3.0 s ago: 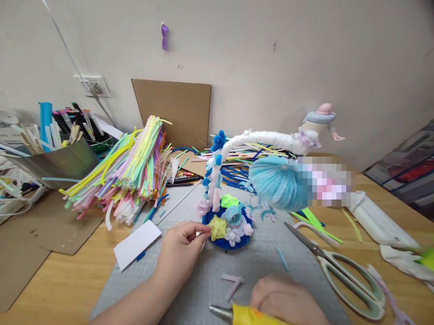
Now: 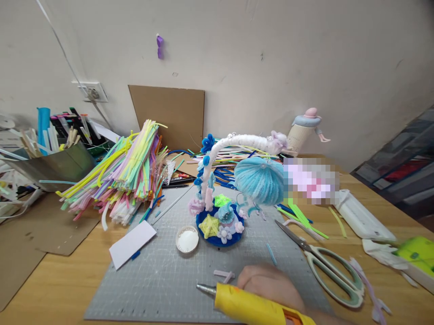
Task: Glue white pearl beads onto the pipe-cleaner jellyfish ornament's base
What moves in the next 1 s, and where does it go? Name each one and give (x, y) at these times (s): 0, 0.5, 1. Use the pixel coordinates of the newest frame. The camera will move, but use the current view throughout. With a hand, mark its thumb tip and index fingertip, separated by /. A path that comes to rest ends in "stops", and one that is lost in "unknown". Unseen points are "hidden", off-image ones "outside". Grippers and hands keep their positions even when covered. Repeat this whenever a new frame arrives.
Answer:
yellow hot glue gun: (256, 308) (256, 303) (261, 277)
right hand: outside/(241, 315) outside/(241, 315) (258, 305)/(250, 303)

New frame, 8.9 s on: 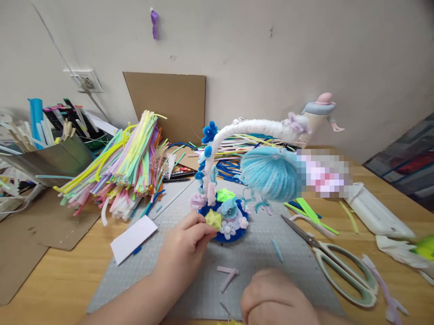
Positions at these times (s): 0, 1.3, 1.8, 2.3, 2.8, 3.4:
yellow hot glue gun: hidden outside outside outside outside (240, 303)
left hand: (210, 231)/(219, 235) (212, 221)/(216, 227) (216, 220)/(215, 227) (215, 220)/(216, 225) (179, 220)/(172, 234) (196, 233)/(201, 234)

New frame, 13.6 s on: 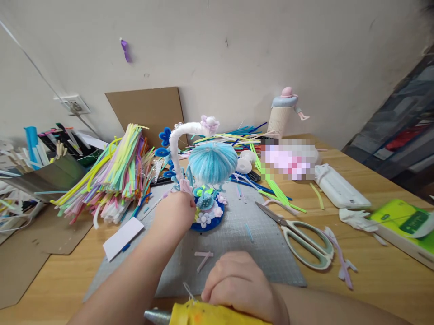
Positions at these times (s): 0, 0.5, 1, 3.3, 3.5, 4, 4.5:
yellow hot glue gun: (214, 317) (220, 315) (216, 312) (209, 250) (207, 257) stops
left hand: (190, 207)/(193, 211) (188, 208)/(193, 210) (193, 201)/(192, 204) (178, 222)/(184, 225) (181, 223)/(188, 225) (184, 222)/(192, 223) (185, 223)/(192, 225)
right hand: outside/(211, 317) (219, 321)/(211, 313) (218, 319)/(210, 314) (199, 266)/(199, 257) (204, 269)/(200, 264) (203, 265)/(199, 265) (205, 269)/(200, 266)

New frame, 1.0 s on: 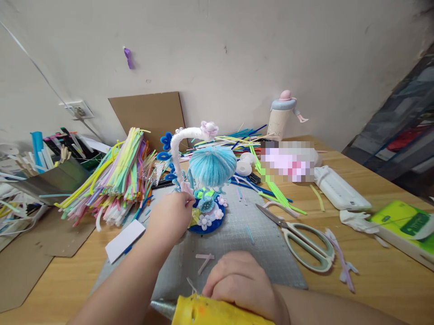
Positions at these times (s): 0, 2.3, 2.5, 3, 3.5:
yellow hot glue gun: (217, 313) (210, 252) (208, 259) stops
left hand: (194, 203)/(193, 206) (179, 224)/(185, 227) (183, 225)/(189, 228) (186, 224)/(193, 225) (186, 226)/(193, 227)
right hand: (218, 319)/(211, 315) (200, 268)/(200, 259) (205, 271)/(202, 266) (204, 267)/(200, 267) (206, 271)/(201, 269)

